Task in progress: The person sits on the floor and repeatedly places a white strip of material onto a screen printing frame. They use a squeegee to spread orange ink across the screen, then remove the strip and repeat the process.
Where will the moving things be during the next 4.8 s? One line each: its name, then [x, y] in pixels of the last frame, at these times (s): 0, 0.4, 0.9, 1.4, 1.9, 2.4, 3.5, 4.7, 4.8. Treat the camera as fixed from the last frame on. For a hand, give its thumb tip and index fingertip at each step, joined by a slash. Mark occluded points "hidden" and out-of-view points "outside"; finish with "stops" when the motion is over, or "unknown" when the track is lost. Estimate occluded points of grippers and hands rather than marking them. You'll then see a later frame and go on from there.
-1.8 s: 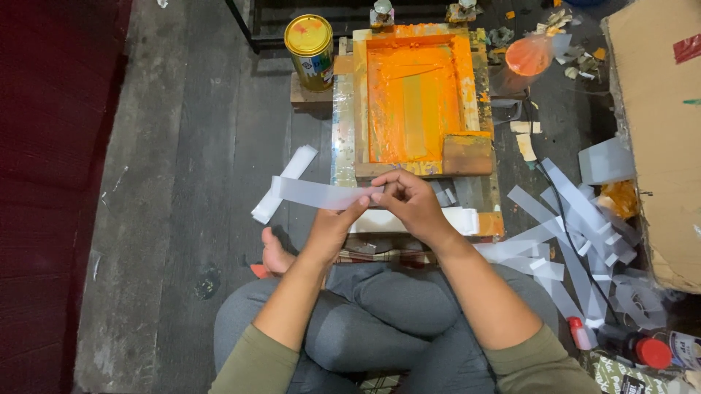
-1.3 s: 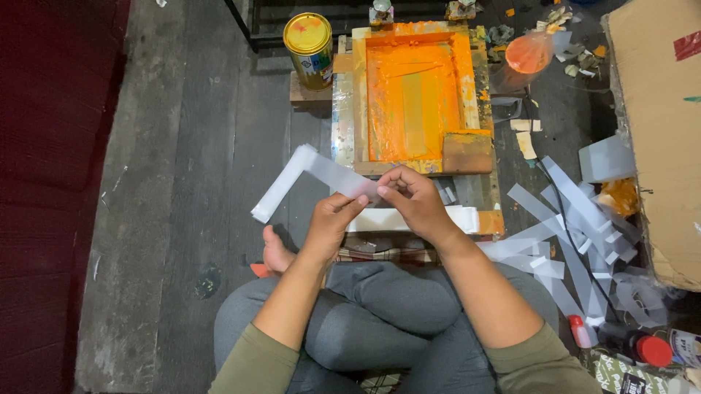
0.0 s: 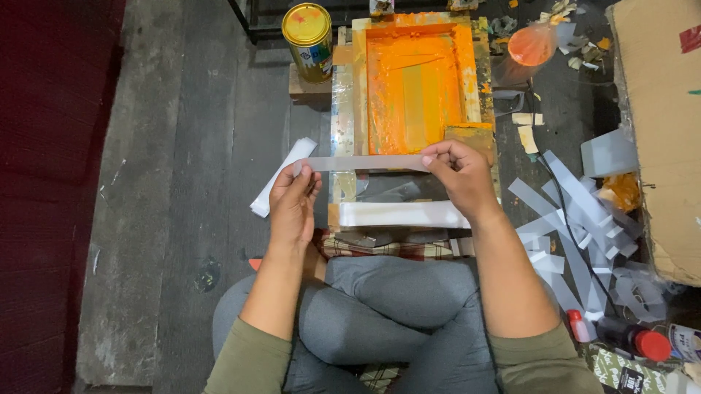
translucent white strip: [364, 163] [366, 163] [377, 160] [377, 158] [392, 166] [426, 196] [363, 168] [348, 227] [353, 237]
left hand: [306, 169]/[306, 165] [309, 172]/[306, 167] [302, 177]/[309, 165] [322, 174]/[320, 163] [333, 180]/[334, 172] [372, 205]/[368, 204] [308, 168]/[313, 176] [338, 223]/[330, 212] [334, 240]/[326, 231]
right hand: [425, 159]/[426, 152] [427, 159]/[428, 149] [431, 154]/[438, 147] [430, 151]/[441, 145] [407, 181]/[416, 143] [365, 201]/[357, 182] [415, 159]/[411, 147] [412, 239]/[404, 220] [420, 253]/[417, 229]

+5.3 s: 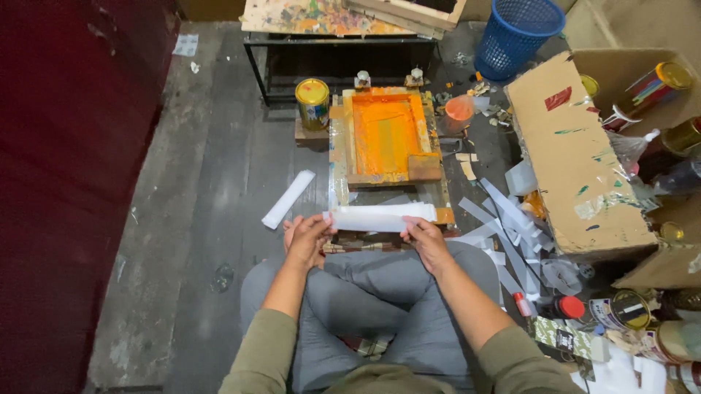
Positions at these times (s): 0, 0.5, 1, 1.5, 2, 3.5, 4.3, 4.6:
translucent white strip: [367, 222] [361, 218] [285, 185] [280, 192] [279, 195] hidden hidden hidden
translucent white strip: hidden hidden hidden hidden hidden [389, 212] [378, 200] [359, 195]
left hand: [331, 219]/[328, 216] [325, 219]/[322, 211] [260, 211]/[252, 211] [271, 217]/[267, 211] [275, 217]/[263, 211] [360, 223]/[364, 213] [348, 204]/[350, 200] [324, 198]/[324, 195]
right hand: [407, 224]/[403, 217] [402, 223]/[401, 219] [318, 171]/[321, 163] [298, 177]/[296, 172] [304, 193]/[297, 180] [402, 221]/[399, 217] [408, 203]/[403, 197] [385, 192]/[389, 180]

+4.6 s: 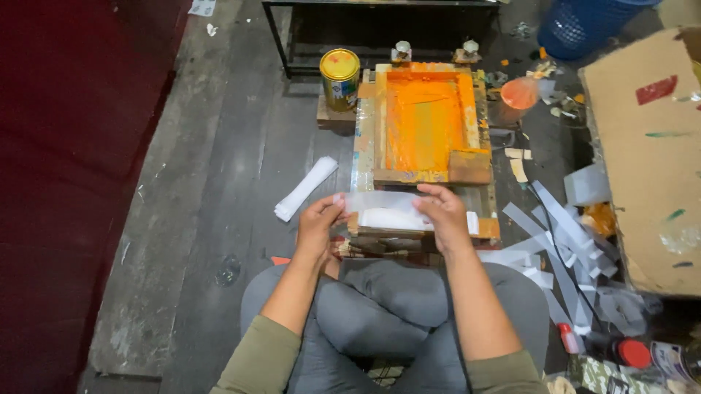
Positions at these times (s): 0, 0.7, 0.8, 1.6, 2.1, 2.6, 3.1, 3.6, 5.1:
translucent white strip: [383, 201] [384, 195] [385, 195] [417, 211] [410, 209] [378, 196] [362, 191] [360, 192] [347, 198]
left hand: [341, 202]/[340, 196] [338, 194]/[334, 189] [338, 193]/[334, 188] [380, 216]/[376, 208] [365, 204]/[363, 199] [334, 192]/[331, 183] [319, 186]/[316, 180] [325, 185]/[325, 175] [349, 192]/[344, 186]
right hand: [416, 202]/[422, 186] [426, 187]/[436, 189] [430, 187]/[435, 183] [378, 214]/[372, 202] [392, 204]/[385, 195] [402, 197]/[397, 190] [409, 193]/[402, 181] [408, 194]/[402, 183] [394, 202]/[394, 199]

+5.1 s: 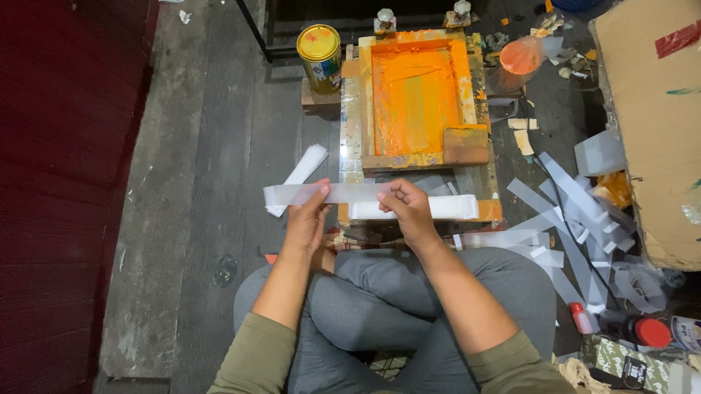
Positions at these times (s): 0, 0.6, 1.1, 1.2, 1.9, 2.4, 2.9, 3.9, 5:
translucent white strip: [329, 194] [353, 187] [378, 203] [378, 203] [388, 180] [386, 176] [379, 184] [395, 212] [423, 134]
wooden screen printing frame with orange ink: [417, 98] [417, 98] [417, 98] [417, 98] [417, 98] [417, 98] [417, 98] [420, 94] [428, 62]
wooden squeegee: [466, 144] [466, 144] [466, 144] [466, 144] [466, 144] [466, 144] [466, 144] [466, 137] [496, 65]
left hand: [330, 188]/[326, 180] [315, 183]/[314, 177] [340, 192]/[338, 186] [340, 192]/[339, 186] [347, 195]/[346, 190] [374, 217]/[373, 211] [378, 225]/[377, 212] [390, 237]/[392, 221] [441, 181]/[434, 159]
right hand: [380, 195]/[380, 192] [401, 185]/[401, 186] [361, 211]/[367, 208] [360, 210]/[366, 207] [376, 195]/[381, 195] [390, 188]/[392, 189] [387, 190]/[388, 188] [446, 162]/[447, 125] [460, 101]/[480, 71]

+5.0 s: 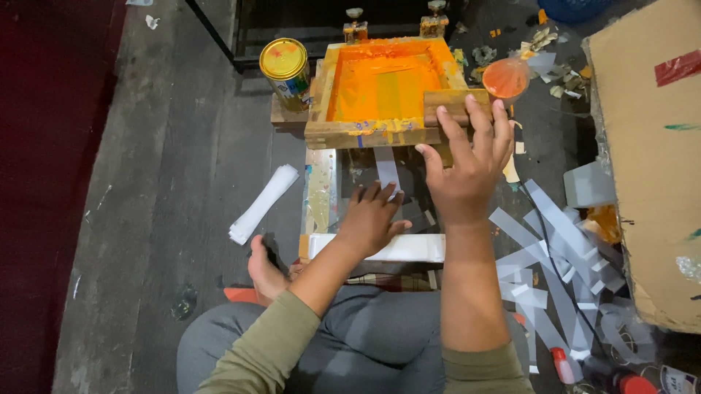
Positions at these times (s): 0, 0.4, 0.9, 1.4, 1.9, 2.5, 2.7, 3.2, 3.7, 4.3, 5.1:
translucent white strip: [387, 169] [387, 169] [383, 195] hidden hidden hidden hidden hidden hidden hidden hidden
wooden screen printing frame with orange ink: [387, 93] [386, 91] [387, 110] [385, 126] stops
wooden squeegee: [456, 107] [454, 112] [444, 155] [429, 181] [393, 110] [384, 183] [383, 182] [383, 117] [378, 185] [382, 137] [378, 189]
left hand: [406, 222]/[401, 196] [406, 220]/[396, 194] [378, 246]/[374, 211] [341, 234]/[331, 205] [337, 211]/[329, 188] [350, 240]/[345, 207] [348, 241]/[343, 208] [337, 216]/[328, 190] [348, 246]/[343, 211] [346, 235]/[341, 204] [354, 252]/[350, 218]
right hand: [420, 142]/[439, 112] [419, 147]/[438, 117] [422, 187]/[425, 140] [411, 205]/[406, 159] [389, 122]/[375, 102] [375, 197]/[368, 179] [378, 192]/[367, 182] [370, 127]/[367, 112] [373, 201]/[363, 184] [374, 145]/[368, 140] [374, 201]/[363, 183]

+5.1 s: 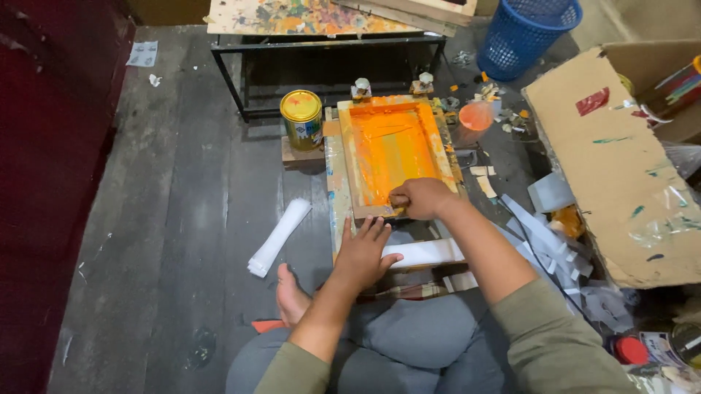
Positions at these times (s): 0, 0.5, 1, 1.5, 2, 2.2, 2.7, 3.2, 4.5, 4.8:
wooden squeegee: [412, 200] [408, 178] [401, 160] [414, 202] [405, 159] [394, 150] [410, 194] [406, 174] [407, 189] [394, 150]
left hand: [402, 254]/[389, 229] [398, 243]/[385, 219] [384, 225]/[369, 207] [390, 249]/[378, 225] [384, 234]/[371, 212] [378, 228]/[363, 207] [389, 248]/[375, 220] [383, 244]/[369, 220] [385, 248]/[370, 223] [381, 236]/[364, 213]
right hand: [411, 210]/[395, 198] [405, 184]/[394, 184] [394, 173]/[384, 150] [409, 212]/[392, 194] [400, 165]/[392, 163] [391, 160]/[379, 147] [405, 207]/[392, 198] [404, 180]/[396, 180] [401, 193]/[396, 195] [389, 157]/[382, 151]

